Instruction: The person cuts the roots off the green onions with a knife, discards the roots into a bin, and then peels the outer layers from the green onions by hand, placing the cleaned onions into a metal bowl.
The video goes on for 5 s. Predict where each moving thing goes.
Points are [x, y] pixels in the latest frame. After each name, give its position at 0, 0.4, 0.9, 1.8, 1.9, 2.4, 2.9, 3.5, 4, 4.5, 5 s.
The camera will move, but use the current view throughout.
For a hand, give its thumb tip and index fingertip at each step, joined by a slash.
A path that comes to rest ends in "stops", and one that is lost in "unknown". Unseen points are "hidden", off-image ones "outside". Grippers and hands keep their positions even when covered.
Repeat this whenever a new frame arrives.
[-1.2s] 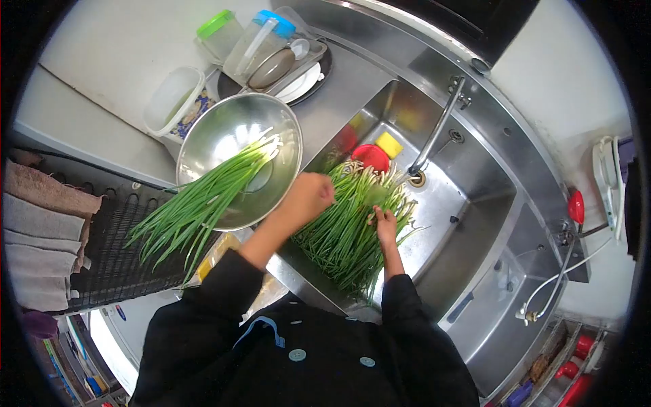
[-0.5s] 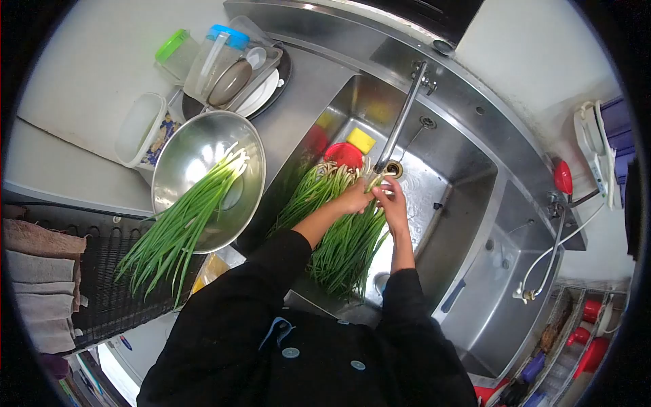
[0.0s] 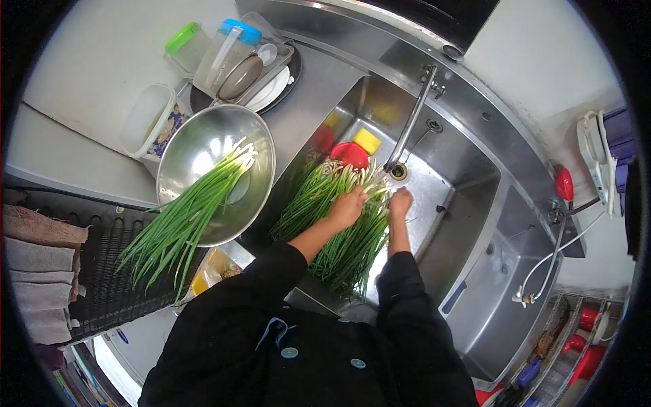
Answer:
small bunch of green onions: [356, 197] [342, 192] [379, 178] [359, 184] [353, 180] [347, 185] [343, 190] [347, 195] [346, 190] [342, 190] [348, 194]
left hand: [363, 193]/[360, 189] [347, 196]/[347, 192] [390, 177]/[388, 174] [375, 190]/[363, 181] [368, 186]/[360, 178] [357, 189]/[355, 183] [345, 191]/[342, 189] [354, 197]/[354, 197] [351, 198]/[349, 189] [347, 195]/[350, 193] [352, 199]/[350, 204]
right hand: [395, 181]/[391, 185] [387, 193]/[384, 195] [410, 151]/[401, 157] [359, 211]/[365, 212] [355, 207]/[361, 207] [363, 170]/[361, 176] [363, 190]/[364, 196] [366, 186]/[366, 184] [371, 186]/[375, 178] [368, 199]/[365, 183] [359, 200]/[359, 198]

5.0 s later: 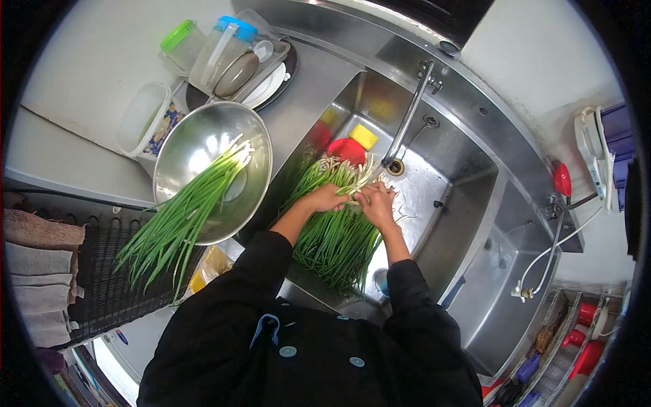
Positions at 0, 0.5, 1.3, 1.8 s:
left hand: [350, 195]/[347, 200] [352, 187]/[347, 190] [355, 189]/[360, 190] [361, 202]/[366, 199]
right hand: [357, 196]/[357, 194] [377, 182]/[379, 172] [355, 187]/[356, 183] [380, 168]/[375, 171]

